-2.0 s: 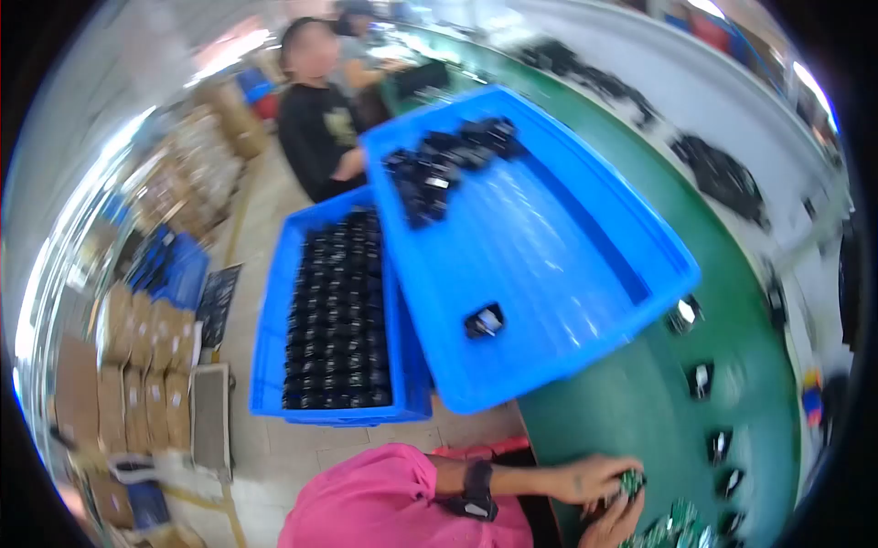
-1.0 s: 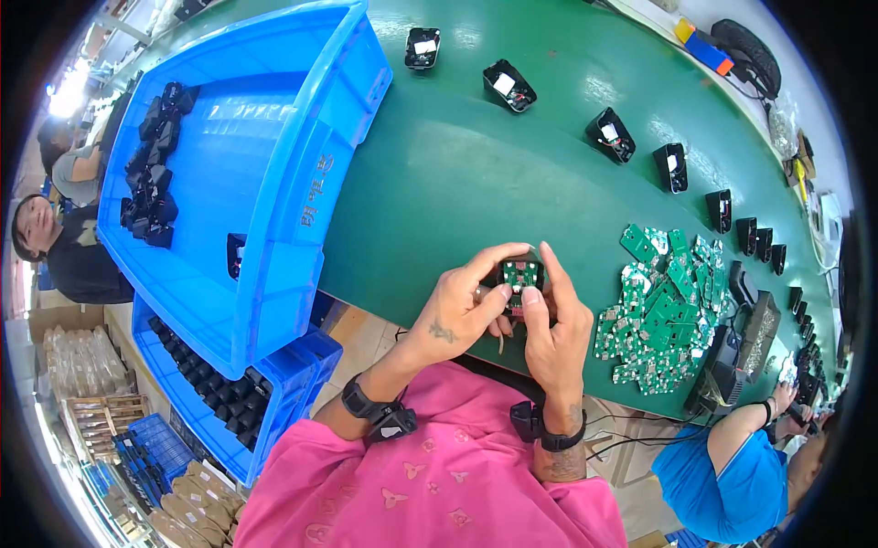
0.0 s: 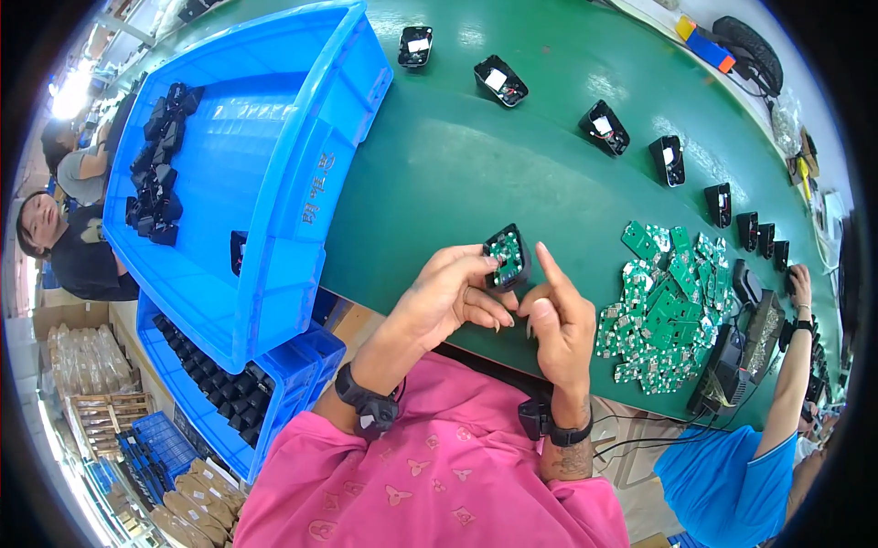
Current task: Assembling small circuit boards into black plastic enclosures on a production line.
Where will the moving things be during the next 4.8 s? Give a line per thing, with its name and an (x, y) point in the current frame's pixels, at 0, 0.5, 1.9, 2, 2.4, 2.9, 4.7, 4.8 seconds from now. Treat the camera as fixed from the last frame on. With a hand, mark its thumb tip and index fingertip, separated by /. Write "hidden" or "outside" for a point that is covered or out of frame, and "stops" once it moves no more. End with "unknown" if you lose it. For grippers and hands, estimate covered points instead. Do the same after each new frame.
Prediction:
black plastic enclosure: (506, 259) (518, 263) (560, 285) (547, 284) (554, 264) (527, 35) (499, 50) (496, 59)
green circuit board: (503, 255) (515, 259) (559, 282) (548, 281) (557, 262) (528, 34) (499, 51) (494, 59)
left hand: (489, 257)/(510, 265) (492, 255)/(515, 265) (538, 276)/(553, 239) (532, 271)/(544, 235) (550, 282)/(548, 214) (524, 69)/(502, 30) (496, 87)/(501, 40) (483, 91)/(493, 46)
right hand: (530, 296)/(540, 247) (515, 308)/(538, 254) (548, 297)/(566, 244) (539, 296)/(559, 241) (532, 289)/(564, 238) (513, 305)/(527, 274) (632, 294)/(643, 278) (617, 300)/(626, 285)

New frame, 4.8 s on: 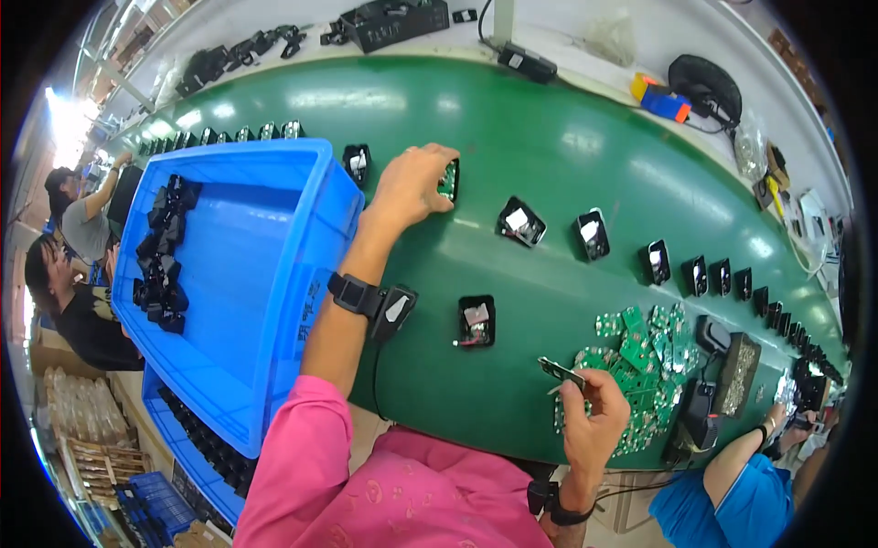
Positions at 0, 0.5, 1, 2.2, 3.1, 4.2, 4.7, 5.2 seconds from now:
black plastic enclosure: (449, 181) (424, 203) stops
green circuit board: (447, 179) (424, 201) stops
black plastic enclosure: (476, 322) (476, 322) (499, 372) (496, 374) (512, 373) stops
green circuit board: (561, 371) (517, 382) (525, 341) (522, 392) (504, 391) (515, 390) (514, 397) (515, 386)
left hand: (443, 204)/(450, 156) (470, 364)/(480, 284) (507, 404)/(495, 322) (506, 399)/(506, 392) (507, 401)/(513, 357) (502, 400)/(514, 353) (499, 405)/(522, 363) (503, 394)/(517, 350)
right hand: (569, 386)/(576, 372) (528, 396)/(529, 385) (504, 396)/(538, 360) (539, 395)/(542, 376) (522, 396)/(527, 388) (526, 404)/(531, 402) (523, 407)/(529, 407) (522, 397)/(527, 398)

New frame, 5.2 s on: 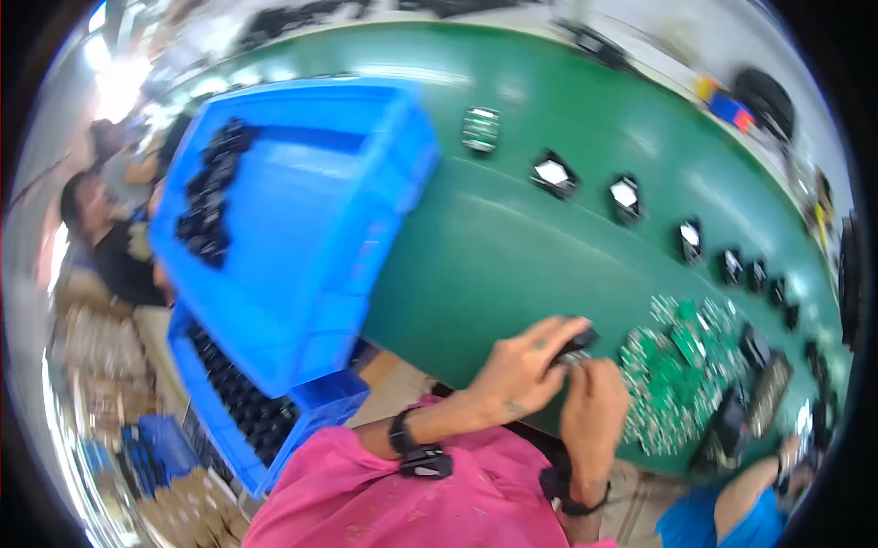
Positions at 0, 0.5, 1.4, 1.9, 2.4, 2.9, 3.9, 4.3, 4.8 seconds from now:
black plastic enclosure: (573, 345) (574, 357) (572, 357) (568, 351) (570, 347) (544, 315) (527, 333) (556, 328) (486, 237)
green circuit board: (572, 358) (585, 363) (564, 368) (568, 352) (570, 352) (540, 312) (530, 323) (558, 320) (489, 236)
black plastic enclosure: (554, 175) (554, 175) (554, 175) (554, 175) (554, 175) (554, 175) (554, 175) (554, 175) (535, 164)
left hand: (559, 364)/(582, 318) (568, 383)/(596, 332) (548, 360)/(580, 328) (552, 366)/(568, 329) (557, 354)/(564, 329) (531, 308)/(538, 319) (536, 329)/(548, 306) (557, 333)/(565, 293) (510, 260)/(481, 202)
right hand: (576, 372)/(581, 373) (612, 354)/(606, 362) (572, 379)/(574, 389) (572, 368)/(576, 382) (570, 356)/(582, 323) (527, 378)/(581, 313) (534, 355)/(553, 311) (550, 341)/(572, 305) (535, 183)/(559, 138)

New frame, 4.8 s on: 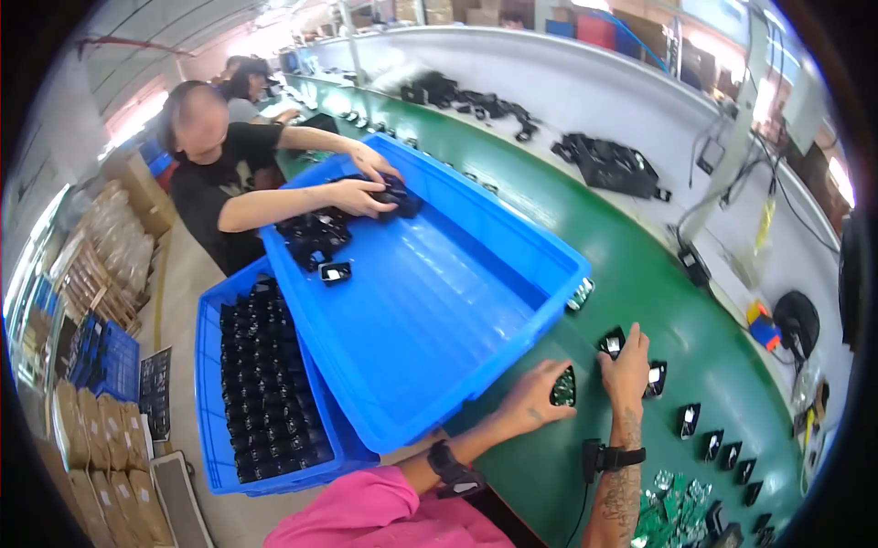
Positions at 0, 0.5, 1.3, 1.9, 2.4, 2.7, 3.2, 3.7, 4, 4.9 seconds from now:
black plastic enclosure: (562, 388) (617, 328) (598, 298) stops
green circuit board: (564, 388) (580, 351) (599, 297) stops
black plastic enclosure: (612, 344) (612, 445) (583, 462) (571, 464) (575, 468) (577, 457) (580, 461) (583, 467) (571, 485) (576, 475)
green circuit board: hidden hidden hidden hidden (672, 496) (674, 517) (576, 482) (581, 481) (582, 480) (575, 476)
left hand: (570, 410)/(566, 359) (611, 335)/(619, 306) (560, 478)/(600, 436) (553, 487)/(578, 472) (572, 479)/(600, 459) (576, 482)/(606, 457) (570, 476)/(603, 462) (577, 481)/(606, 455) (564, 500)/(597, 439) (571, 498)/(592, 451)
right hand: (604, 357)/(634, 328) (601, 445)/(630, 431) (574, 467)/(579, 467) (600, 495)/(607, 494) (670, 498)/(686, 490) (679, 510)/(689, 508) (589, 485)/(598, 478) (585, 487)/(597, 479) (589, 484)/(600, 479) (583, 481)/(594, 480)

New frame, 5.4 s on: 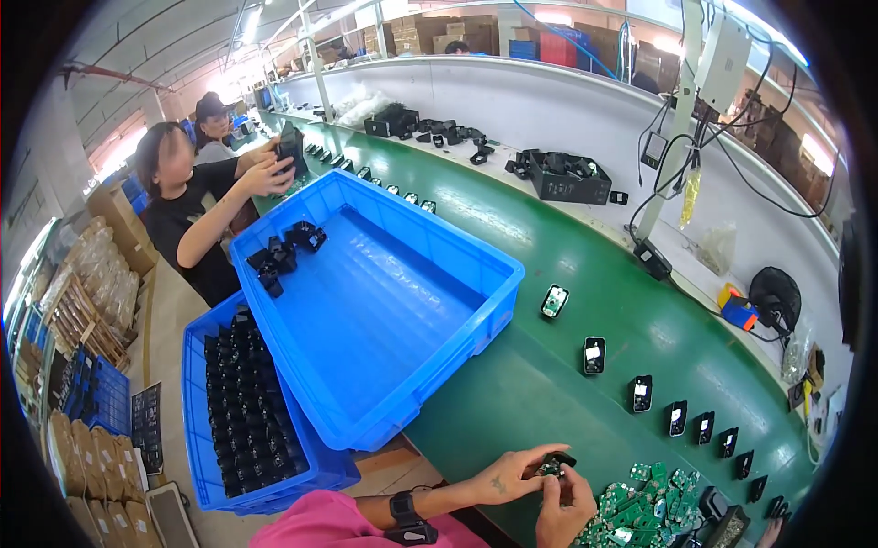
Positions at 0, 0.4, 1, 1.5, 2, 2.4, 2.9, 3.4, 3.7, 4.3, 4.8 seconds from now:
black plastic enclosure: (553, 466) (555, 479) (558, 471) (558, 489) (559, 482) (555, 489) (565, 484) (560, 476) (556, 488) (557, 475) (598, 347)
green circuit board: (550, 469) (555, 483) (556, 483) (551, 500) (558, 487) (564, 490) (560, 499) (556, 491) (554, 489) (558, 475) (599, 345)
left hand: (548, 481)/(565, 447) (554, 492)/(573, 455) (546, 490)/(563, 449) (538, 504)/(571, 472) (546, 497)/(569, 462) (548, 501)/(579, 468) (550, 498)/(582, 478) (535, 491)/(565, 467) (547, 489)/(562, 470) (550, 472)/(559, 457) (595, 337)/(598, 324)
right hand: (560, 476)/(568, 470) (564, 482)/(560, 478) (568, 496)/(567, 496) (555, 510)/(557, 512) (569, 496)/(568, 498) (570, 495)/(564, 501) (565, 498)/(559, 515) (565, 494)/(558, 508) (562, 497)/(560, 508) (557, 480)/(575, 463) (522, 491)/(531, 484)

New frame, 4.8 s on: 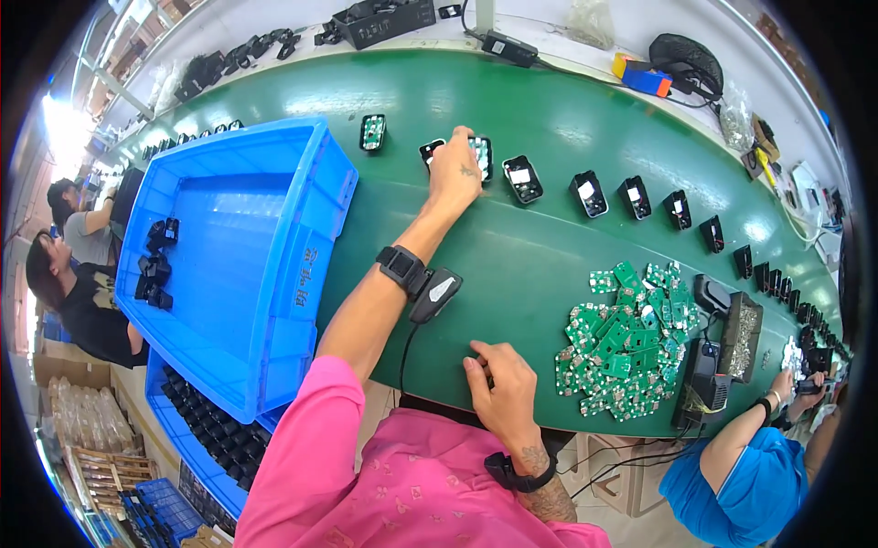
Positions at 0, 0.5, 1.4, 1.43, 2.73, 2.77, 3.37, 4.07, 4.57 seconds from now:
black plastic enclosure: (432, 155) (432, 155) (460, 302) (467, 303) (476, 336) (466, 334) (463, 338) (478, 337) (480, 327)
green circuit board: hidden hidden (568, 335) (566, 337) (502, 330) (489, 329) (476, 340) (480, 358) (491, 348)
left hand: (472, 150)/(469, 135) (443, 190)/(410, 130) (472, 306)/(490, 276) (476, 306)/(495, 280) (484, 349)/(490, 300) (477, 345)/(481, 299) (482, 348)/(488, 303) (469, 365)/(489, 322) (472, 364)/(495, 321)
right hand: (472, 360)/(477, 347) (496, 361)/(502, 352) (573, 331)/(579, 322) (574, 337)/(580, 324) (516, 333)/(524, 316) (510, 332)/(518, 315) (500, 336)/(495, 336) (493, 372)/(498, 370) (496, 364)/(502, 364)

